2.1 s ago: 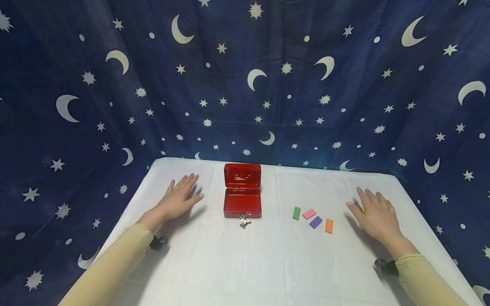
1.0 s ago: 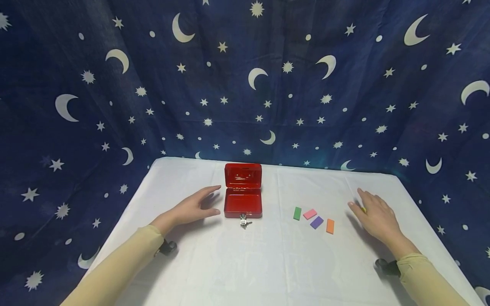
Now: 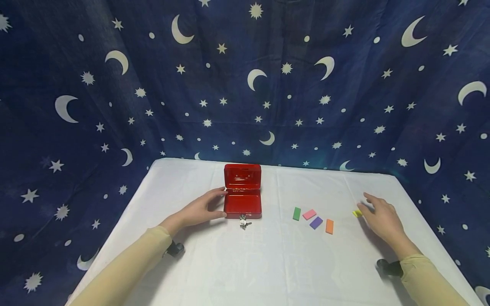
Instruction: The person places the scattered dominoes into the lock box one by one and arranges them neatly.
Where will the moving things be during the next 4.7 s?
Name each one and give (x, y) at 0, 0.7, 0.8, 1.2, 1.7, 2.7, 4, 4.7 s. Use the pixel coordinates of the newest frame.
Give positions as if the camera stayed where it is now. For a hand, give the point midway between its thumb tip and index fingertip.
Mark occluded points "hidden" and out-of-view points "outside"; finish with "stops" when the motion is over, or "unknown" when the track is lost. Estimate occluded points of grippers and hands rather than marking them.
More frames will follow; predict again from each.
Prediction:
right hand: (366, 199) (371, 201) (372, 201) (374, 204) (372, 212) (368, 217) stops

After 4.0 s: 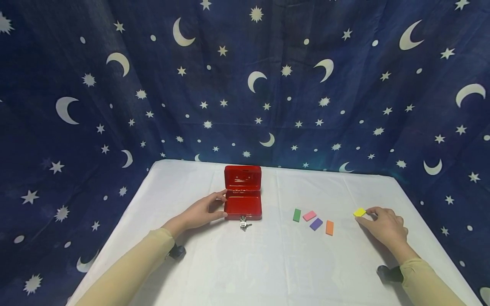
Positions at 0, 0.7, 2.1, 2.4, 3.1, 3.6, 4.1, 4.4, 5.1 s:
yellow domino: (360, 212) (359, 212) (360, 212) (359, 212) (359, 212) (348, 205) (324, 199) (314, 199) (287, 199)
right hand: (368, 218) (368, 217) (367, 216) (367, 216) (367, 217) (354, 208) (329, 203) (318, 201) (290, 201)

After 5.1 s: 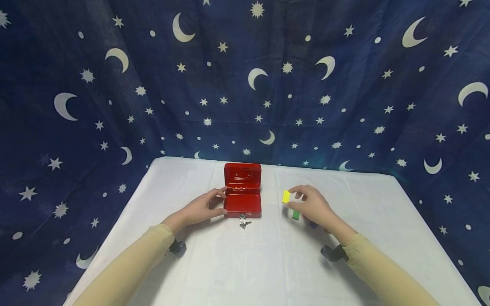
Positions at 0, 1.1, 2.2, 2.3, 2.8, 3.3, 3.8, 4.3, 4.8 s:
yellow domino: (286, 197) (255, 197) (234, 197) (233, 197) (231, 201) stops
right hand: (290, 200) (258, 199) (237, 199) (236, 200) (233, 204) stops

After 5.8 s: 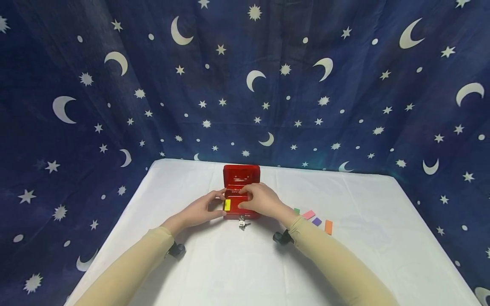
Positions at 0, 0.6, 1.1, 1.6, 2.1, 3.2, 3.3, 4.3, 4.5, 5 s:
right hand: (240, 202) (259, 198) (294, 199) (315, 212) (324, 223) (332, 230) stops

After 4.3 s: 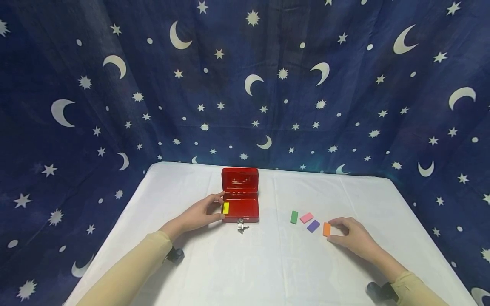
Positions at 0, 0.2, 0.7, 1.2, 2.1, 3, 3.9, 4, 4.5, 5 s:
orange domino: (326, 229) (326, 229) (326, 229) (326, 229) (327, 232) (328, 225) (322, 211) (320, 210) (309, 203) (297, 201)
right hand: (331, 233) (331, 233) (331, 233) (331, 233) (331, 235) (333, 228) (327, 213) (325, 212) (315, 206) (302, 203)

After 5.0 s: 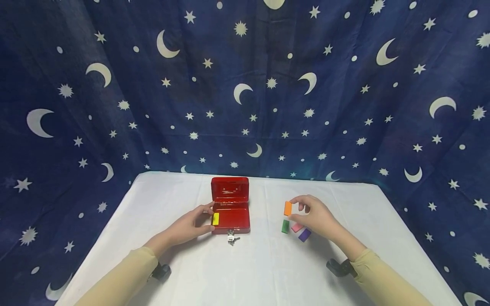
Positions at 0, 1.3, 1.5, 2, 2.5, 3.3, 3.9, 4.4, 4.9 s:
orange domino: (288, 209) (251, 208) (247, 209) (240, 211) (233, 211) (226, 212) (222, 216) stops
right hand: (292, 211) (255, 211) (251, 211) (244, 214) (236, 214) (229, 215) (226, 218) stops

